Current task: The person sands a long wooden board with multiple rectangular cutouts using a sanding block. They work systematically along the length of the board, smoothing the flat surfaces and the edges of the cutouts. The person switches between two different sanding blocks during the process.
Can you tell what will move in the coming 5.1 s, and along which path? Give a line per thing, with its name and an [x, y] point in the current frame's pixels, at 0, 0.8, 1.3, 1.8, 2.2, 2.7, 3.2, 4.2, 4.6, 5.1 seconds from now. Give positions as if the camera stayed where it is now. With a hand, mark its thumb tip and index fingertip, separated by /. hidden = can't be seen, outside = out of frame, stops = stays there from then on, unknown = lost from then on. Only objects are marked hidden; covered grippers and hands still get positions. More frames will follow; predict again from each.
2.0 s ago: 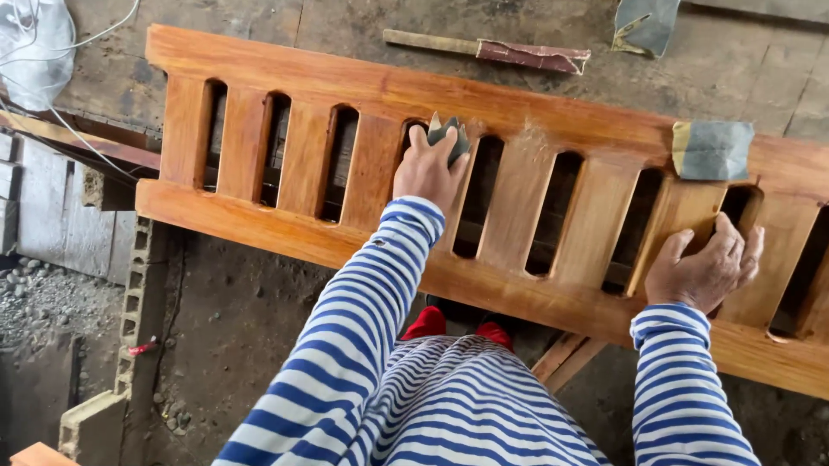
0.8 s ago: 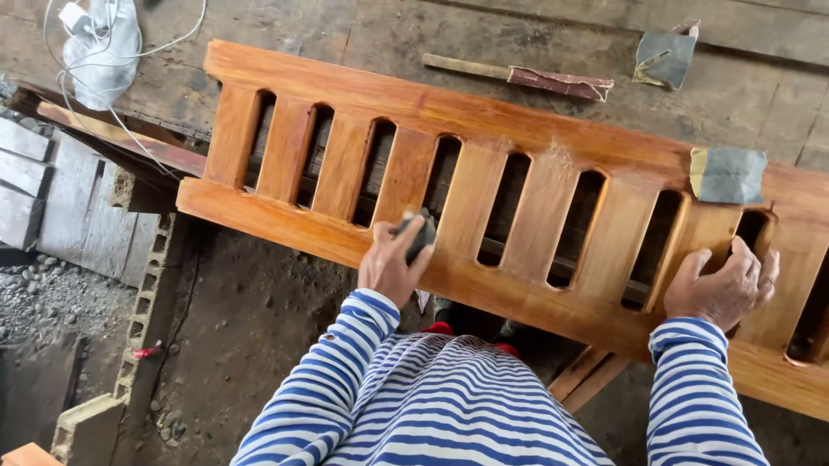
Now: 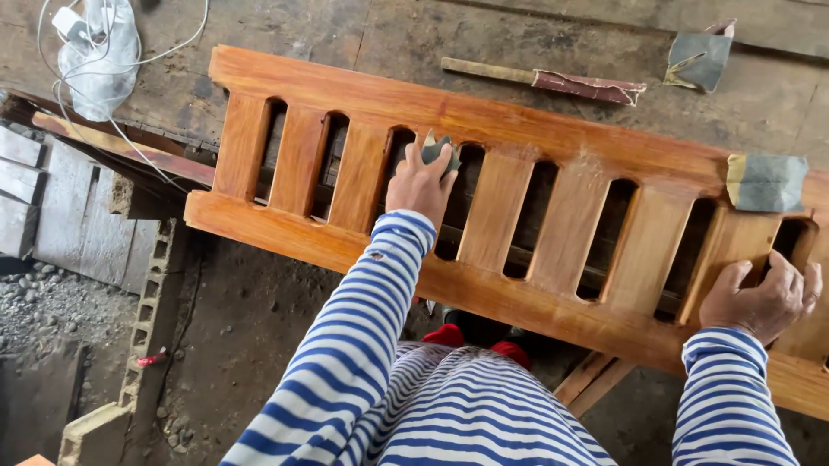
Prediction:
dark grey folded sandpaper block: [439, 154] [446, 157] [445, 237] [528, 257] [549, 273] [533, 249] [457, 179] [427, 201] [426, 182] [435, 146]
left hand: [453, 172]/[447, 148] [460, 179]/[454, 153] [457, 247]/[446, 221] [542, 266]/[509, 224] [552, 280]/[535, 243] [517, 257]/[508, 219] [345, 160]/[335, 126] [334, 87]/[328, 55] stops
right hand: [748, 269]/[772, 256] [752, 265]/[775, 252] [743, 269]/[785, 254] [543, 298]/[560, 255] [545, 287]/[567, 248] [516, 263]/[570, 230] [441, 193]/[481, 165] [407, 212]/[426, 193] [408, 197]/[422, 177] [417, 159]/[430, 143]

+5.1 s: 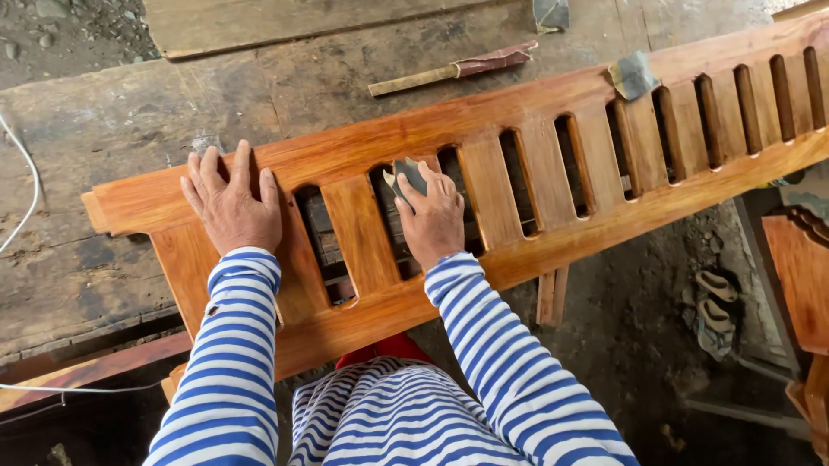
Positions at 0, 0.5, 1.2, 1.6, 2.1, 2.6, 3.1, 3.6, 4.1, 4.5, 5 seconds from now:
dark grey folded sandpaper block: [408, 179] [422, 187] [432, 170] [434, 225] [437, 255] [445, 244] [425, 199] [440, 248] [432, 230] [441, 250] [417, 179]
right hand: [400, 199]/[400, 178] [415, 207]/[414, 186] [423, 191]/[428, 170] [424, 243]/[425, 224] [426, 272]/[427, 252] [437, 261]/[437, 239] [417, 219]/[417, 198] [431, 265]/[430, 248] [420, 245]/[423, 231] [427, 264]/[433, 251] [404, 198]/[410, 184]

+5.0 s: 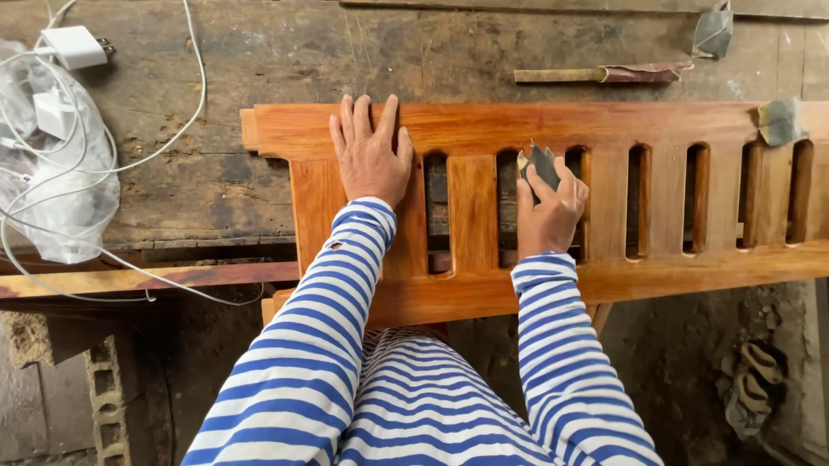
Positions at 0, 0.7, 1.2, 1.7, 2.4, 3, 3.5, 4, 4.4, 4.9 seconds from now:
dark grey folded sandpaper block: [540, 168] [533, 164] [533, 199] [542, 224] [533, 171] [535, 156] [530, 152] [531, 157] [537, 208] [529, 191]
right hand: [520, 184]/[532, 171] [515, 180]/[523, 168] [513, 215]/[523, 199] [527, 237]/[533, 222] [516, 188]/[527, 172] [522, 172]/[528, 158] [514, 166]/[521, 154] [514, 167]/[519, 156] [522, 221]/[528, 208] [514, 205]/[520, 193]

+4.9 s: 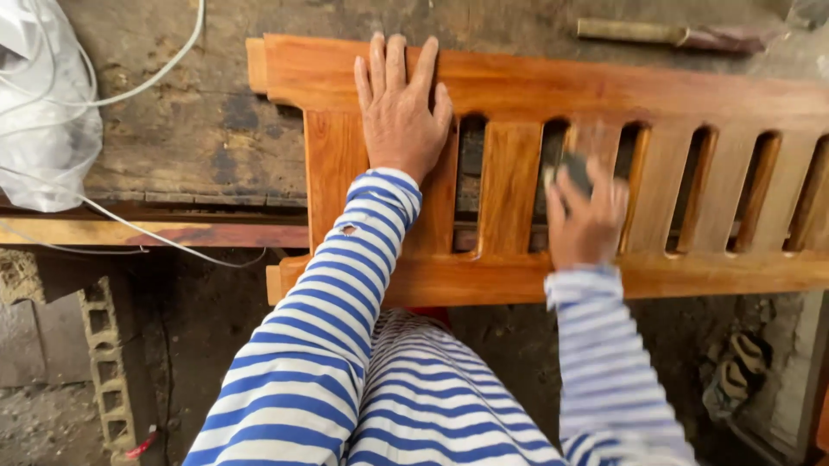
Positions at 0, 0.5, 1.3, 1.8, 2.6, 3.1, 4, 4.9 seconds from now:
dark grey folded sandpaper block: [573, 175] [577, 132] [582, 142] [577, 190] [577, 140] [569, 207] [580, 123] [602, 175]
right hand: [552, 188]/[561, 176] [555, 142]/[566, 132] [560, 154]/[569, 144] [553, 198]/[565, 190] [555, 154]/[570, 144] [550, 218]/[559, 207] [560, 135]/[568, 125] [582, 189]/[597, 173]

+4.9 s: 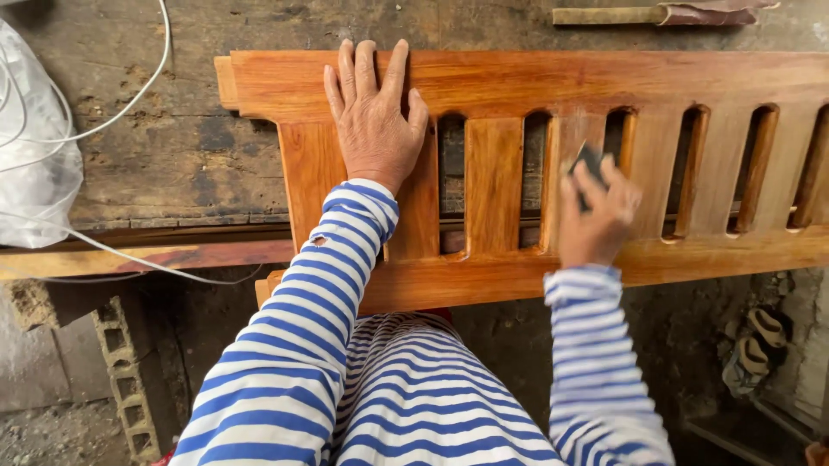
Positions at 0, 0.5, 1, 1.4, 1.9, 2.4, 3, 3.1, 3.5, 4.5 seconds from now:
dark grey folded sandpaper block: [586, 166] [599, 116] [572, 179] [567, 190] [587, 114] [578, 166] [574, 216] [586, 170] [580, 218] [589, 130]
right hand: [566, 182]/[580, 164] [581, 129]/[586, 117] [554, 188]/[564, 176] [548, 205]/[558, 188] [566, 130]/[574, 115] [558, 181]/[565, 162] [556, 229]/[563, 211] [569, 181]/[572, 169] [560, 232]/[568, 210] [570, 146]/[577, 131]

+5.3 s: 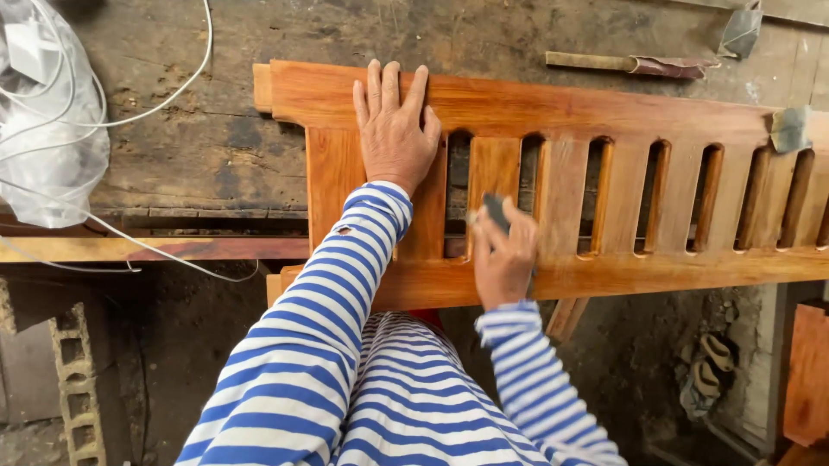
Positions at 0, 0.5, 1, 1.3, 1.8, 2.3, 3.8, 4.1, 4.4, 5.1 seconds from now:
dark grey folded sandpaper block: [494, 214] [482, 241] [500, 163] [486, 230] [486, 232] [508, 144] [478, 208] [486, 154] stops
right hand: [478, 222]/[482, 209] [470, 257]/[472, 237] [484, 175]/[487, 164] [472, 240]/[473, 225] [474, 246]/[475, 226] [496, 155]/[498, 143] [464, 219]/[466, 204] [475, 162]/[475, 152] [475, 163]/[475, 155] [474, 159]/[501, 123]

